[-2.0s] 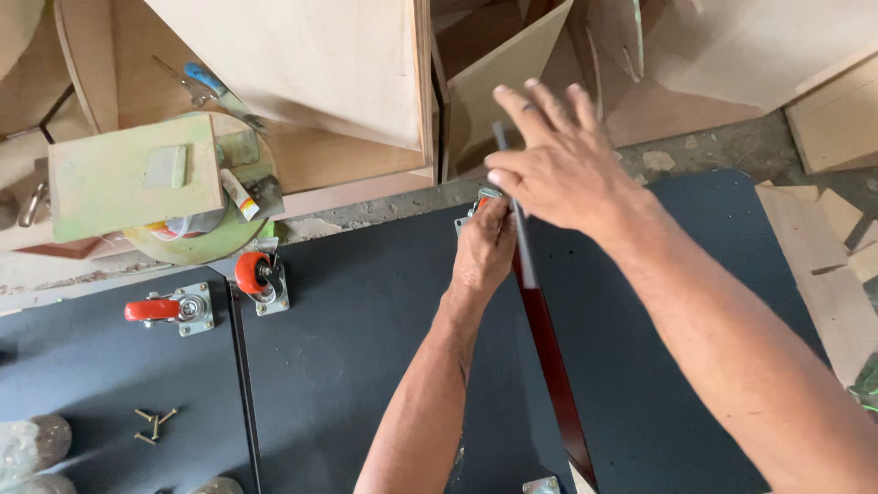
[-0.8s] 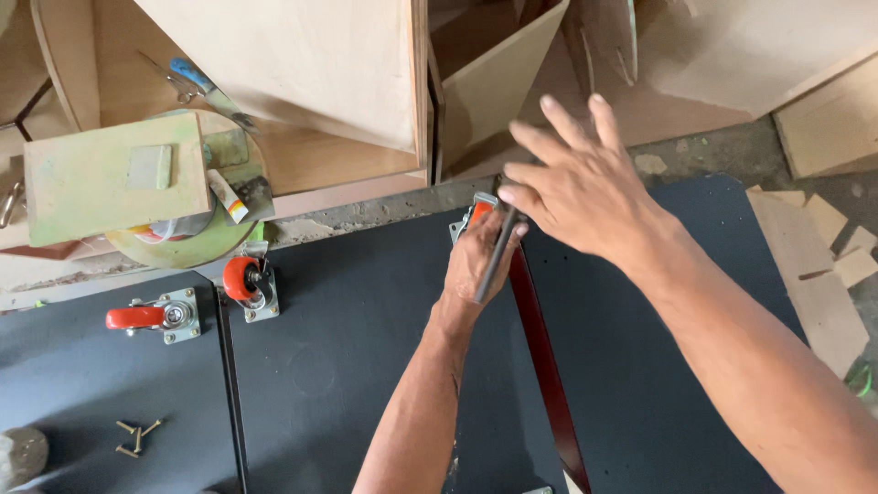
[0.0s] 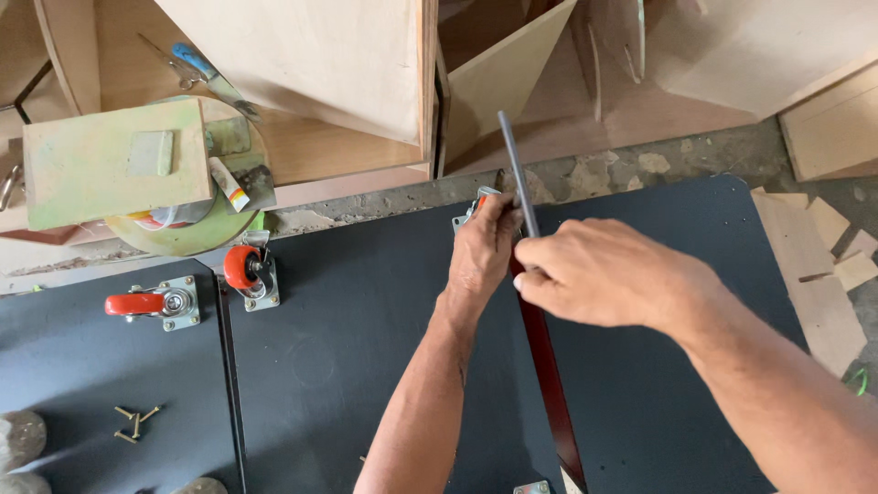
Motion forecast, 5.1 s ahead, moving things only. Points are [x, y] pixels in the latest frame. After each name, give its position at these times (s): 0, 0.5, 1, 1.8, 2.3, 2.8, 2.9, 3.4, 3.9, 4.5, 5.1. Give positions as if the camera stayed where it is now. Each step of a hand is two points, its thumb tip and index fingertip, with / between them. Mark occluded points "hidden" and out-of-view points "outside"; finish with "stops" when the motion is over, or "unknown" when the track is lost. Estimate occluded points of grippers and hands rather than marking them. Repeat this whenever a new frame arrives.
T-handle socket wrench: [524, 209] [536, 212] [530, 222] [584, 303] outside [498, 469] [470, 440] [446, 391] [435, 422] stops
orange swivel caster with brake: [480, 207] [480, 211] [479, 209] [473, 228] stops
left hand: [523, 220]/[525, 207] [522, 226]/[523, 221] [518, 226]/[524, 216] outside outside outside outside outside outside outside outside
right hand: [536, 262]/[562, 290] [537, 199]/[502, 186] [548, 221]/[530, 189] [630, 324]/[628, 337] outside outside outside/[502, 491] [491, 454]/[484, 442] outside outside outside

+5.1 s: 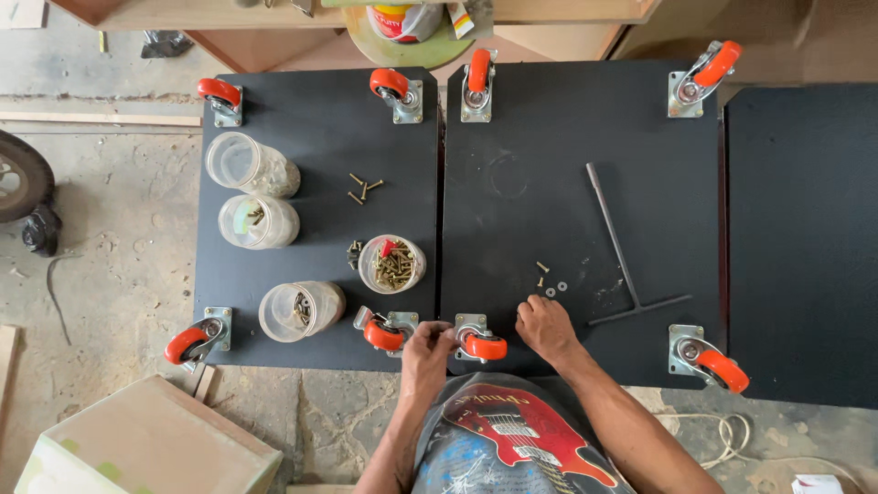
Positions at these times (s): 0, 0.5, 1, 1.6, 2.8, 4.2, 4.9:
short brass bolt: hidden [487, 317] [517, 321] [524, 322] [549, 292] [465, 85] [467, 86]
small metal washer: hidden [539, 309] [521, 320] [527, 322] [549, 294] hidden hidden
left hand: [451, 331]/[450, 328] [488, 321]/[485, 311] [516, 330]/[515, 322] [526, 331]/[523, 323] [547, 292]/[545, 286] [504, 227]/[479, 203] [506, 228]/[481, 204]
right hand: [520, 314]/[528, 318] [544, 312]/[541, 311] [519, 329]/[520, 320] [521, 329]/[523, 320] [550, 300]/[549, 293] [470, 86]/[468, 91] [472, 91]/[473, 91]

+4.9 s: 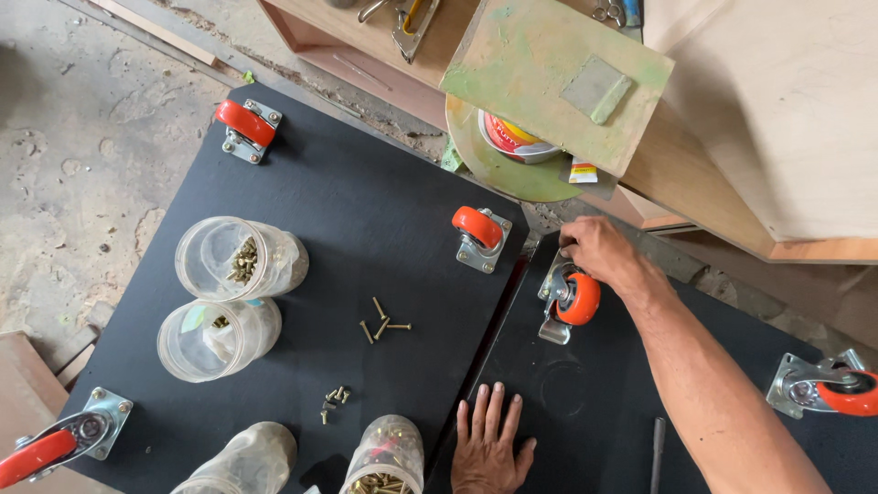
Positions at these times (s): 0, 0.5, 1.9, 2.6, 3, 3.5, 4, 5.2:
left hand: [535, 440]/[519, 394] [535, 440]/[519, 394] [534, 443]/[519, 395] [533, 444]/[521, 399] [531, 440]/[520, 397] [535, 438]/[520, 393] [543, 480]/[545, 449] outside
right hand: [565, 252]/[566, 252] [566, 250]/[573, 251] [559, 252]/[569, 230] [479, 300]/[489, 290] [349, 382]/[355, 393] [357, 382]/[368, 384] outside outside

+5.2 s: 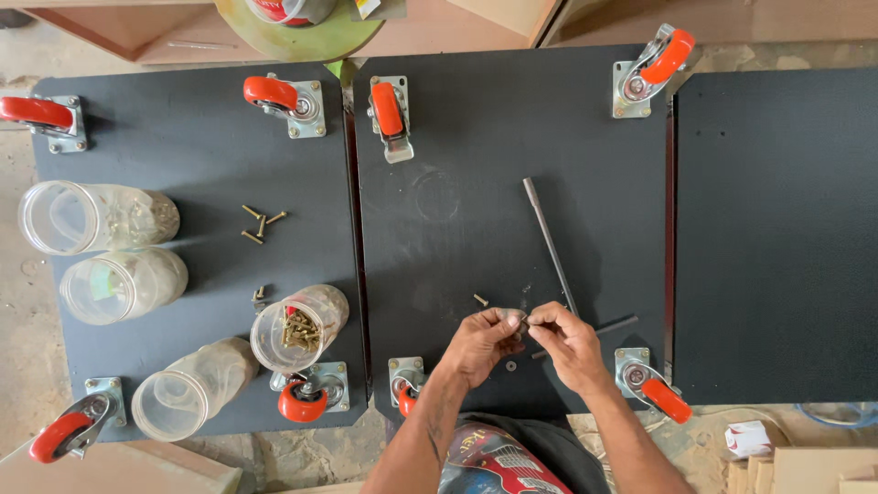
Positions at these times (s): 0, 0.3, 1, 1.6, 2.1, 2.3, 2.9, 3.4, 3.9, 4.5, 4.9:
short brass bolt: [525, 321] [518, 310] [460, 178] [403, 82] [405, 82] [406, 81] [408, 81] hidden hidden [398, 80] [403, 80]
small metal washer: [523, 320] [516, 310] [460, 179] hidden hidden hidden hidden hidden hidden hidden hidden
left hand: [521, 319]/[516, 321] [513, 306]/[515, 317] [431, 243]/[401, 225] [440, 251]/[406, 228] stops
right hand: [531, 325]/[530, 323] [528, 318]/[524, 317] [461, 185]/[460, 179] [404, 81]/[402, 82] [408, 89]/[405, 84] [407, 90]/[412, 86] [412, 83]/[413, 80] [406, 86]/[410, 85] [397, 83]/[429, 87] [405, 79]/[401, 83] [410, 81]/[408, 83]

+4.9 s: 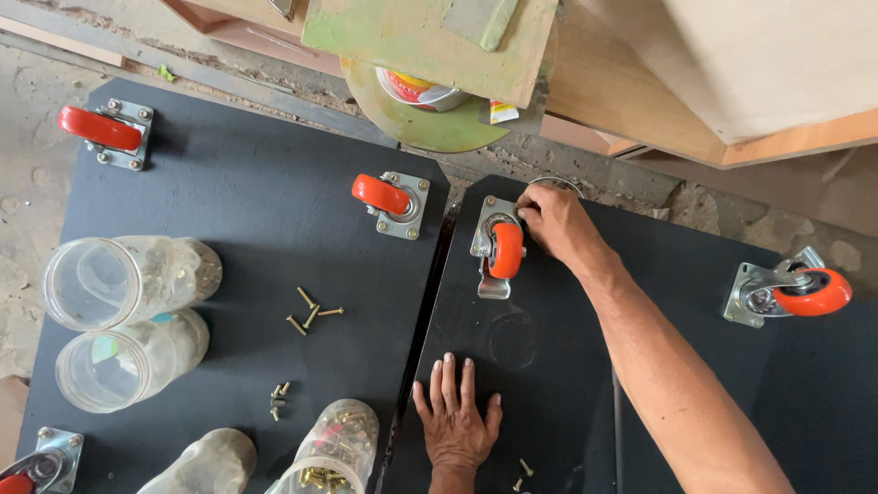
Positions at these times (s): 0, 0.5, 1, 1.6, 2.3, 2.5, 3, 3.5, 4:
right hand: [524, 212]/[521, 212] [516, 212]/[526, 216] [513, 199]/[540, 213] [527, 215]/[520, 210] [522, 211]/[533, 217] [512, 213]/[534, 216] [523, 220]/[528, 215] [512, 206]/[532, 211] [504, 208]/[533, 217]

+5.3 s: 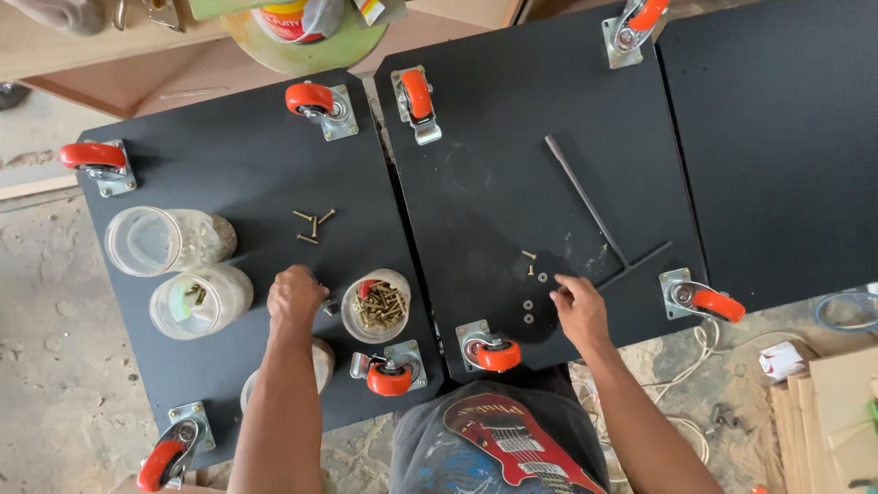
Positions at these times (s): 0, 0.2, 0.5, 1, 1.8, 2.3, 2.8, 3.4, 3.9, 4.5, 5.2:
orange swivel caster with brake: [638, 23] [638, 23] [638, 23] [638, 23] [638, 23] [630, 29] [630, 27] [648, 41] [644, 51] [644, 53] [627, 54]
short brass bolt: hidden hidden [309, 253] [587, 265] [621, 225] outside outside hidden hidden [626, 20] hidden
small metal washer: [542, 277] [545, 278] [541, 279] [595, 263] hidden hidden hidden hidden hidden hidden hidden
left hand: [323, 291]/[313, 287] [304, 283]/[299, 284] [312, 270]/[308, 256] [594, 272]/[588, 265] [580, 235]/[570, 204] [514, 200]/[480, 178] [515, 203]/[481, 181] [515, 201]/[481, 181] [517, 201]/[483, 181] [517, 192]/[483, 177] [516, 201]/[482, 181]
right hand: [553, 296]/[556, 280] [541, 284]/[543, 273] [538, 283]/[545, 281] [592, 262]/[585, 262] [619, 225]/[618, 223] outside outside outside/[690, 7] [632, 11]/[645, 18] [635, 11]/[622, 23] [623, 56]/[637, 45]

